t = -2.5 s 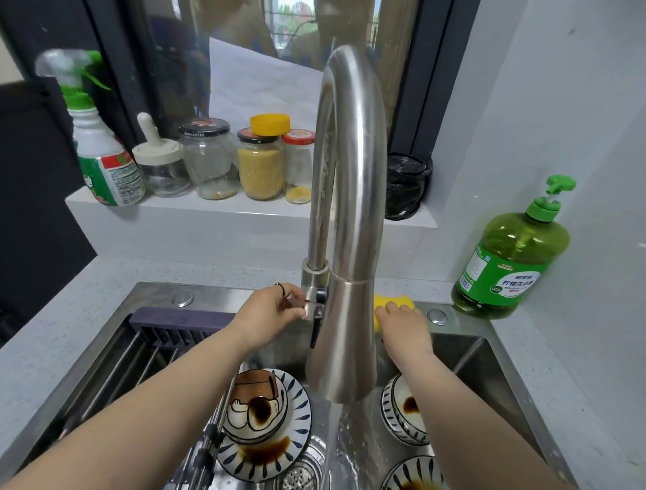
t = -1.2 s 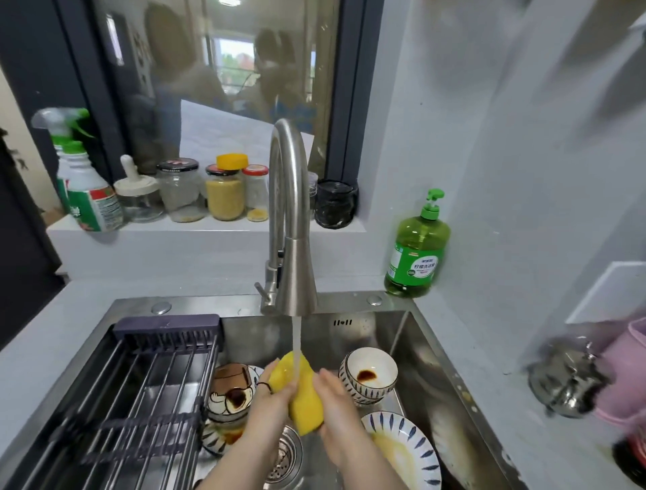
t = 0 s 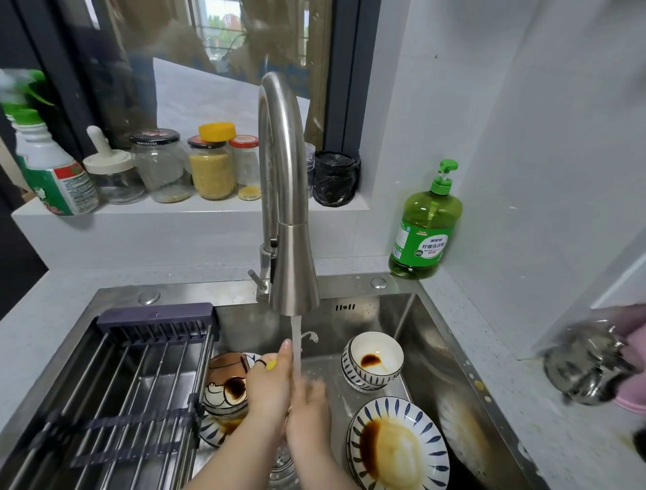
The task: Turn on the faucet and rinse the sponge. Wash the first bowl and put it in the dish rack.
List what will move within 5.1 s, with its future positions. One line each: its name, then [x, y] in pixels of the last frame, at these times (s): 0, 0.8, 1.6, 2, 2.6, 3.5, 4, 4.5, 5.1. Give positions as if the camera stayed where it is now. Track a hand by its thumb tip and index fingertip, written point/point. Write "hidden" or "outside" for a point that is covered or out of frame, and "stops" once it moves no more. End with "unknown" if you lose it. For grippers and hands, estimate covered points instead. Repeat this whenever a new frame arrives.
yellow and green sponge: [273, 364] [318, 419] [428, 211] [425, 190] [424, 193] [422, 302] [307, 393] [338, 417] [342, 432]
left hand: [287, 342]/[296, 364] [324, 426]/[323, 414] [426, 208]/[415, 203] [427, 184]/[407, 184] [424, 187]/[409, 185] [410, 298]/[411, 296] [274, 384]/[287, 408] [260, 407]/[273, 424] [231, 437]/[228, 428]
right hand: [304, 370]/[299, 377] [349, 413]/[343, 411] [464, 144]/[458, 134] [439, 157]/[434, 160] [440, 162]/[433, 166] [461, 289]/[386, 297] [322, 354]/[289, 383] [325, 384]/[317, 398] [331, 393]/[317, 416]

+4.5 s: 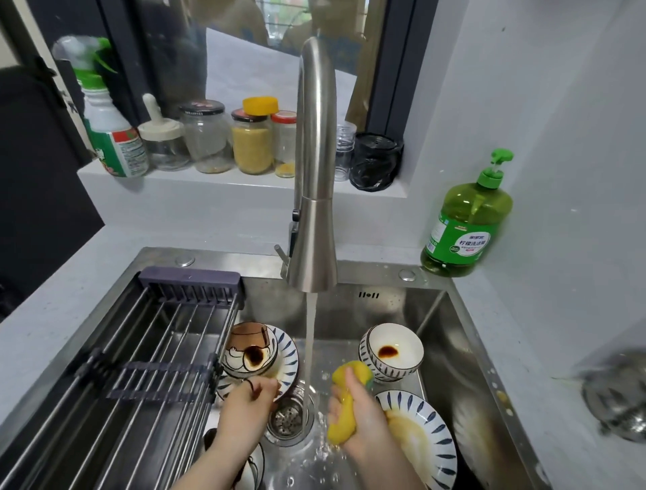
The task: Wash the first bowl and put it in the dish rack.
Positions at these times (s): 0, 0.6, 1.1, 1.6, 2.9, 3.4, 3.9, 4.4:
yellow and green sponge: [345, 401] [347, 416] [345, 411] [345, 425] [460, 405] [488, 389] [401, 388] [371, 421]
white bowl with blue stripes: [394, 349] [394, 349] [394, 349] [394, 349] [396, 349] [392, 368] [376, 397] [384, 391]
left hand: [271, 377]/[282, 396] [242, 400]/[240, 391] [239, 377]/[222, 345] [244, 381]/[234, 359] [391, 364]/[406, 373] [383, 390]/[392, 384] [393, 463]/[375, 385] [373, 457]/[376, 418]
right hand: [337, 366]/[327, 379] [341, 377]/[325, 395] [356, 376]/[325, 385] [335, 377]/[335, 399] [459, 380]/[434, 386] [476, 364]/[459, 374] [399, 428]/[413, 389] [368, 426]/[349, 398]

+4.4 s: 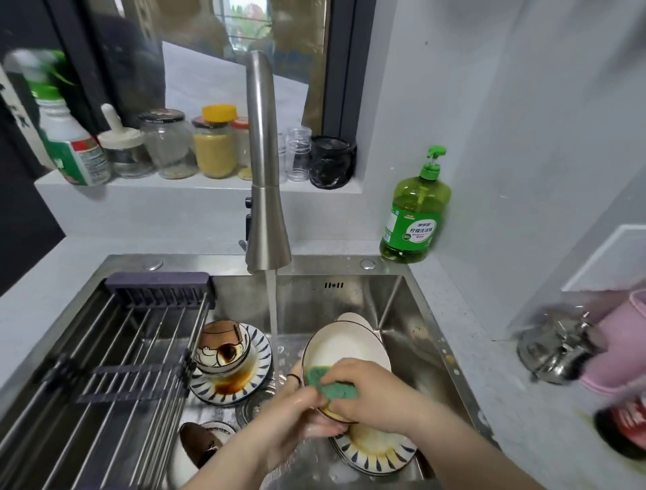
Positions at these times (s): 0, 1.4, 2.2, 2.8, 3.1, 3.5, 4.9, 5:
yellow and green sponge: [331, 385] [340, 395] [345, 388] [410, 377] [342, 338] [374, 325] [390, 362] [397, 372]
white bowl with blue stripes: [346, 364] [355, 369] [347, 367] [353, 385] [339, 388] [350, 375] [352, 371] [354, 368]
left hand: [331, 412]/[336, 383] [334, 389]/[332, 380] [335, 361]/[345, 385] [319, 330]/[345, 346] [313, 339]/[320, 368] [315, 325]/[326, 351] [372, 348]/[339, 394] [386, 365]/[344, 400]
right hand: [328, 389]/[312, 369] [331, 397]/[320, 384] [329, 407]/[320, 382] [358, 347]/[354, 353] [343, 335]/[334, 327] [387, 329]/[377, 320] [369, 341]/[368, 339] [386, 374]/[371, 356]

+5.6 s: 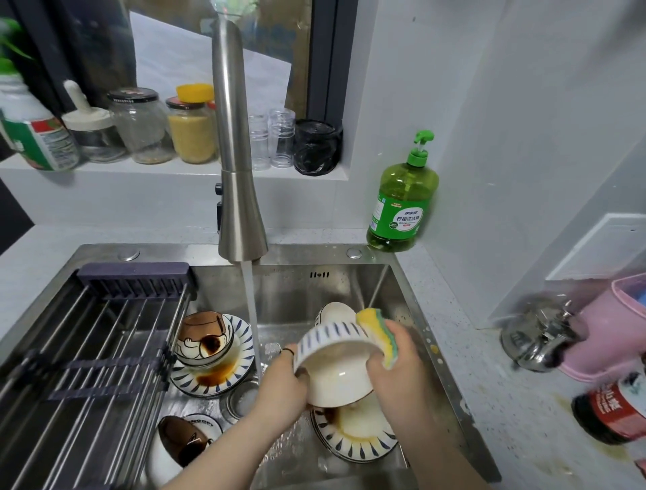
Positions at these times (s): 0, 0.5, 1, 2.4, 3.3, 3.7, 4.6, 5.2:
yellow and green sponge: [378, 334] [363, 329] [340, 334] [299, 381] [335, 379] [459, 353] [442, 347] [442, 347]
white bowl with blue stripes: [337, 364] [328, 363] [324, 378] [325, 359] [325, 371] [355, 375] [260, 346] [260, 346]
left hand: [296, 365]/[305, 346] [289, 357]/[296, 350] [285, 367]/[296, 357] [292, 333]/[312, 343] [292, 335]/[308, 342] [327, 348]/[346, 361] [242, 381]/[246, 371] [225, 368]/[230, 356]
right hand: [372, 355]/[370, 311] [366, 356]/[365, 312] [357, 366]/[332, 320] [301, 397]/[293, 395] [333, 373]/[330, 354] [466, 348]/[474, 350] [273, 379]/[262, 369] [281, 362]/[276, 362]

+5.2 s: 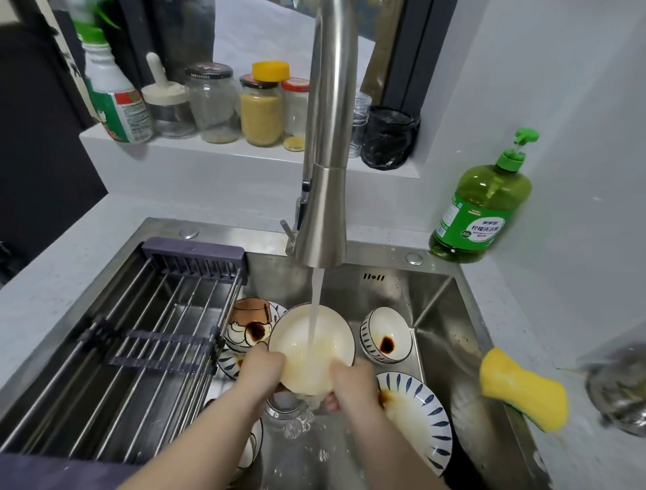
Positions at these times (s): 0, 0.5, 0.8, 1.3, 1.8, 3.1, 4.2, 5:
white bowl with blue stripes: [311, 349] [312, 347] [291, 348] [306, 347] [298, 356] [323, 381] [305, 338] [298, 350]
left hand: [275, 366]/[279, 353] [296, 368]/[299, 362] [268, 364]/[275, 354] [287, 374]/[287, 371] [287, 370]/[289, 365] [332, 328]/[344, 319] [273, 321]/[287, 321] [272, 308]/[285, 327]
right hand: [333, 369]/[328, 369] [312, 388]/[301, 387] [301, 381]/[310, 342] [286, 386]/[281, 374] [298, 428]/[305, 416] [311, 381]/[303, 373] [335, 307]/[332, 298] [301, 328]/[315, 315]

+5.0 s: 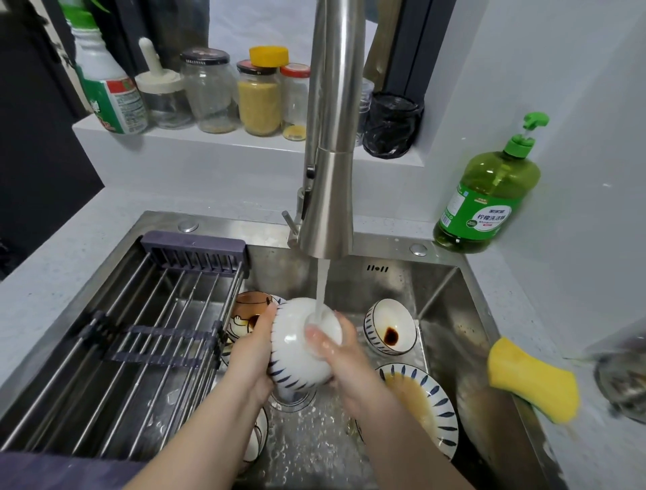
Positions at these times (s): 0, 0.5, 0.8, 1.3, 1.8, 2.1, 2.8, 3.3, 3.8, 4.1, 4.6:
white bowl with blue stripes: [303, 343] [303, 338] [306, 342] [330, 371] [321, 365] [315, 340] [320, 359] [312, 338] [264, 364] [234, 361] [155, 342]
left hand: [275, 301]/[290, 320] [275, 300]/[288, 309] [282, 300]/[292, 318] [318, 307]/[328, 332] [304, 320]/[321, 352] [301, 358]/[317, 338] [286, 353]/[295, 334] [282, 349]/[290, 326] [230, 361]/[235, 310] [205, 365]/[207, 314] [113, 321]/[153, 336]
right hand: [305, 322]/[320, 308] [313, 308]/[322, 301] [312, 312]/[326, 311] [344, 321]/[345, 339] [357, 325]/[365, 349] [328, 331]/[318, 319] [348, 329]/[335, 317] [335, 333]/[332, 334] [292, 374]/[278, 325] [256, 364]/[237, 360] [185, 339]/[177, 307]

